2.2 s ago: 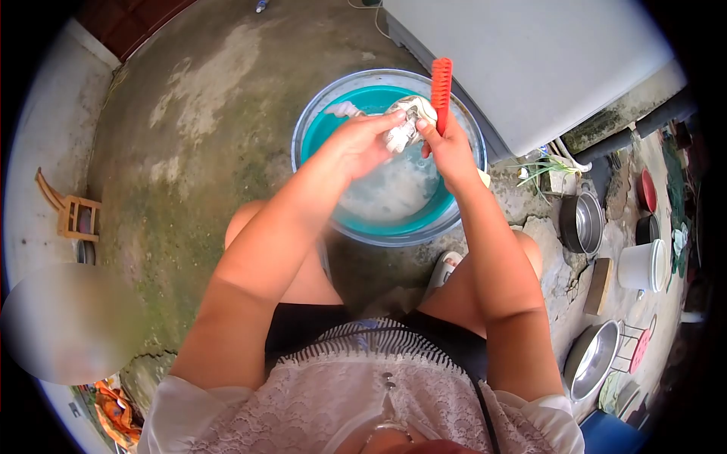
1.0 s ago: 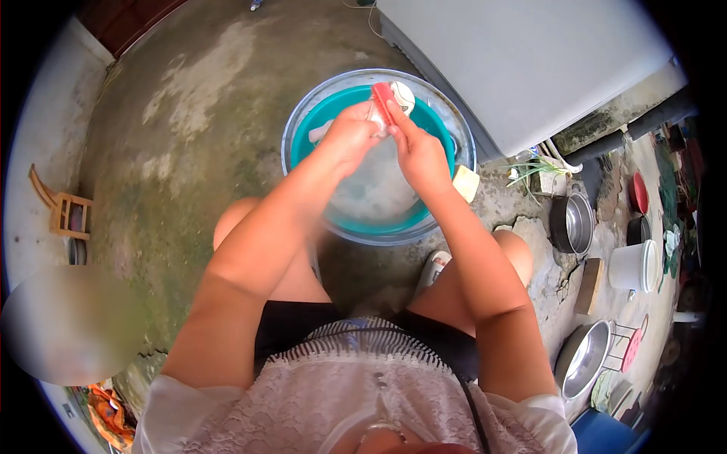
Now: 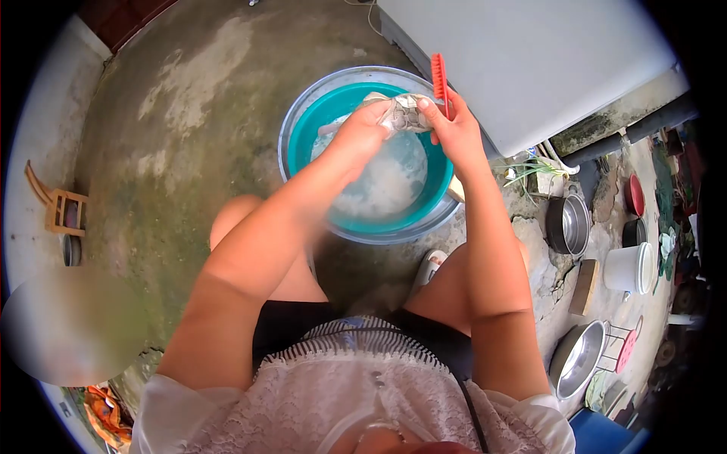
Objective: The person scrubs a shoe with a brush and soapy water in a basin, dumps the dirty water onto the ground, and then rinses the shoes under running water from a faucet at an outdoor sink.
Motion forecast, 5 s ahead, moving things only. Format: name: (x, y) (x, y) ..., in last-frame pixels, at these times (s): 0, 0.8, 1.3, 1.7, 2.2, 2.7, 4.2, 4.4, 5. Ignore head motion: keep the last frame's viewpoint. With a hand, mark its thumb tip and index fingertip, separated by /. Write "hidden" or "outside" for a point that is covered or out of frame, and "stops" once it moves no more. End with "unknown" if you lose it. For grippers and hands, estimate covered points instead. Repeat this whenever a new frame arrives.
small white shoe: (401, 112) (356, 89) (337, 78) (367, 82) (367, 94) (373, 99) (371, 90) (350, 80) (402, 103)
red scrub brush: (441, 86) (407, 88) (388, 106) (426, 83) (373, 106) (373, 102) (417, 86) (388, 105) (404, 103)
left hand: (395, 128)/(406, 106) (392, 113)/(391, 110) (378, 98)/(376, 97) (378, 91)/(386, 88) (352, 67)/(371, 71) (357, 77)/(380, 81) (349, 77)/(375, 75) (326, 73)/(351, 66) (386, 98)/(402, 91)
right hand: (427, 100)/(437, 96) (410, 120)/(407, 89) (394, 133)/(393, 101) (433, 103)/(429, 85) (382, 138)/(377, 105) (383, 135)/(381, 104) (408, 121)/(423, 87) (404, 138)/(395, 104) (408, 120)/(402, 109)

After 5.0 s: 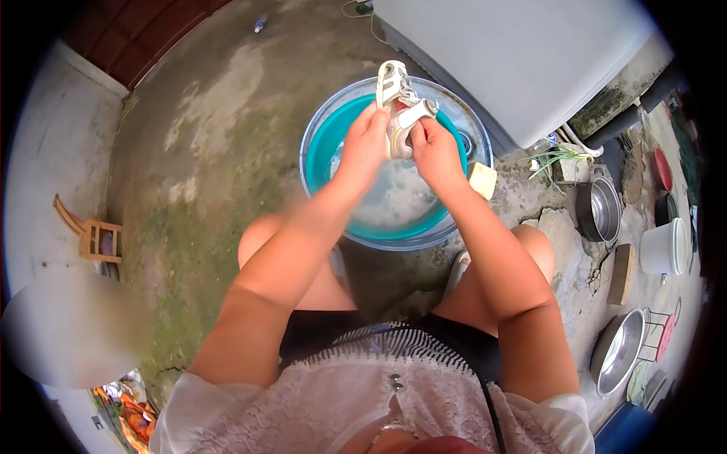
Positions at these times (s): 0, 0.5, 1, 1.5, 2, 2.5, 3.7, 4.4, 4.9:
small white shoe: (398, 109) (351, 102) (384, 130) (362, 120) (388, 129) (410, 127) (388, 120) (372, 148) (368, 138)
red scrub brush: (402, 109) (411, 102) (399, 102) (366, 121) (409, 96) (448, 88) (388, 111) (410, 139) (407, 141)
left hand: (381, 107)/(397, 97) (346, 106)/(353, 82) (374, 112)/(389, 104) (354, 105)/(373, 97) (370, 114)/(386, 106) (387, 119)/(386, 121) (382, 127)/(377, 125) (375, 158)/(356, 152) (376, 179)/(365, 166)
right hand: (408, 125)/(402, 115) (427, 123)/(416, 100) (406, 131)/(399, 105) (387, 146)/(379, 122) (417, 118)/(415, 96) (423, 111)/(436, 99) (402, 134)/(395, 111) (414, 159)/(414, 138) (409, 184)/(408, 166)

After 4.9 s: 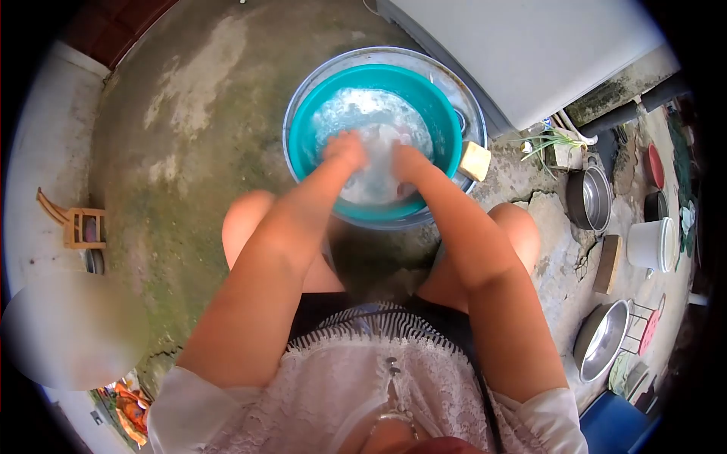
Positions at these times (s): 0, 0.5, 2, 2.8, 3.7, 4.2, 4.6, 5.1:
small white shoe: (357, 112) (353, 98) (340, 118) (363, 94) (399, 81) (389, 73) (343, 61) (340, 58)
red scrub brush: (399, 117) (396, 119) (354, 97) (371, 59) (422, 124) (416, 79) (386, 86) (384, 97)
left hand: (364, 154)/(353, 141) (344, 93)/(329, 96) (360, 85)/(381, 94) (359, 85)/(380, 84) (360, 72)/(373, 91) (395, 103)/(398, 97) (354, 79)/(359, 70) (367, 94)/(363, 85)
right hand: (399, 161)/(398, 142) (409, 139)/(407, 126) (355, 152)/(382, 97) (362, 132)/(390, 111) (430, 82)/(401, 98) (426, 85)/(403, 100) (382, 121)/(389, 101) (382, 118)/(392, 124)

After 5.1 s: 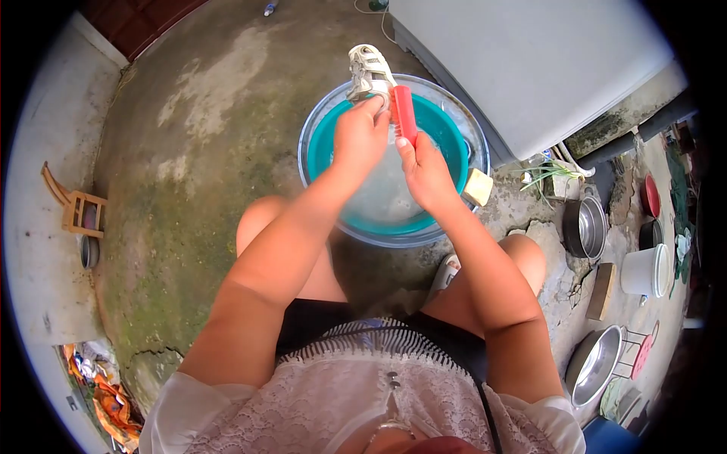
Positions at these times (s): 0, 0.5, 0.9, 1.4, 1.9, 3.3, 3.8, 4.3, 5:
small white shoe: (369, 79) (397, 91) (389, 82) (392, 91) (379, 81) (399, 111) (381, 108) (383, 98) (378, 105)
red scrub brush: (404, 119) (427, 106) (409, 124) (424, 109) (405, 125) (433, 97) (416, 103) (398, 118) (412, 102)
left hand: (390, 114)/(387, 106) (404, 130)/(404, 119) (398, 125)/(399, 116) (403, 129)/(402, 119) (395, 118)/(396, 106) (419, 130)/(420, 116) (404, 131)/(398, 102) (401, 117)/(397, 93) (404, 116)/(399, 91)
right hand: (402, 137)/(409, 144) (419, 124)/(422, 139) (404, 144)/(407, 153) (417, 124)/(418, 142) (401, 142)/(404, 156) (419, 120)/(420, 122) (414, 135)/(420, 99) (402, 145)/(405, 110) (414, 133)/(419, 101)

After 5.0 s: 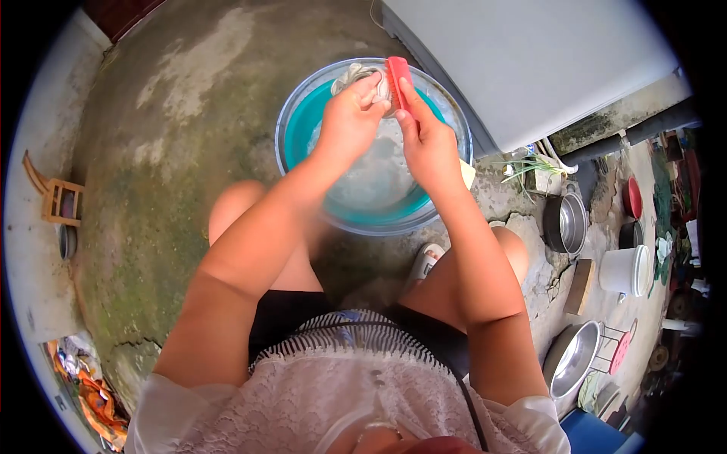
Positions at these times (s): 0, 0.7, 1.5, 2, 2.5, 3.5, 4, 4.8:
small white shoe: (363, 87) (397, 102) (376, 100) (386, 101) (399, 106) (383, 102) (380, 102) (384, 91)
red scrub brush: (400, 86) (432, 87) (381, 102) (408, 104) (441, 81) (393, 97) (391, 100) (407, 91)
left hand: (390, 100)/(386, 74) (399, 130)/(397, 102) (366, 80)/(373, 88) (367, 79)/(379, 84) (398, 116)/(393, 104) (368, 88)/(372, 89) (365, 88)/(361, 84) (365, 81)/(373, 79)
right hand: (400, 118)/(407, 85) (416, 104)/(435, 98) (385, 132)/(393, 98) (392, 129)/(417, 100) (434, 107)/(446, 88) (396, 126)/(400, 98) (395, 129)/(401, 105) (411, 118)/(417, 90)

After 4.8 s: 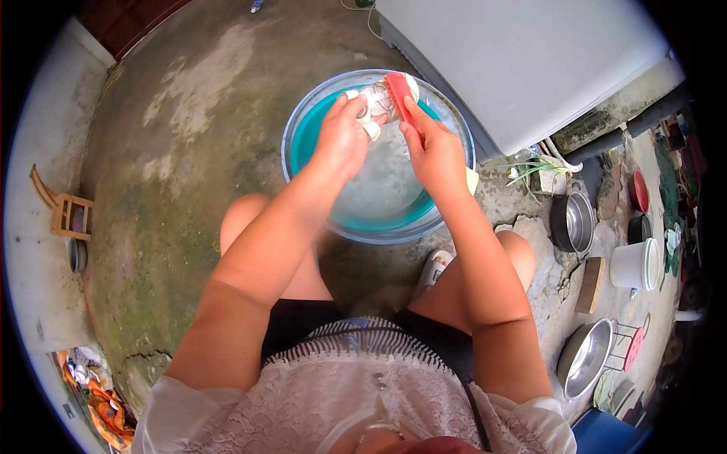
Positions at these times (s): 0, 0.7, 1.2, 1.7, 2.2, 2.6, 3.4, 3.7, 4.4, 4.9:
small white shoe: (381, 102) (384, 102) (382, 101) (384, 100) (385, 99) (381, 100) (379, 105) (379, 104) (397, 116) (373, 108)
red scrub brush: (402, 101) (419, 95) (431, 103) (421, 99) (416, 100) (411, 105) (410, 107) (422, 100) (409, 104) (402, 107)
left hand: (362, 94)/(369, 91) (336, 79)/(382, 86) (354, 85)/(395, 88) (379, 101)/(403, 87) (383, 106)/(408, 100) (362, 88)/(382, 88) (376, 107)/(382, 97) (381, 111)/(383, 101) (383, 100)/(398, 98) (376, 112)/(378, 94)
right hand: (407, 126)/(412, 99) (418, 123)/(426, 92) (396, 127)/(409, 113) (403, 124)/(410, 117) (402, 125)/(411, 113) (406, 129)/(411, 94) (417, 127)/(416, 106) (419, 125)/(419, 103) (412, 129)/(413, 97) (407, 131)/(407, 106)

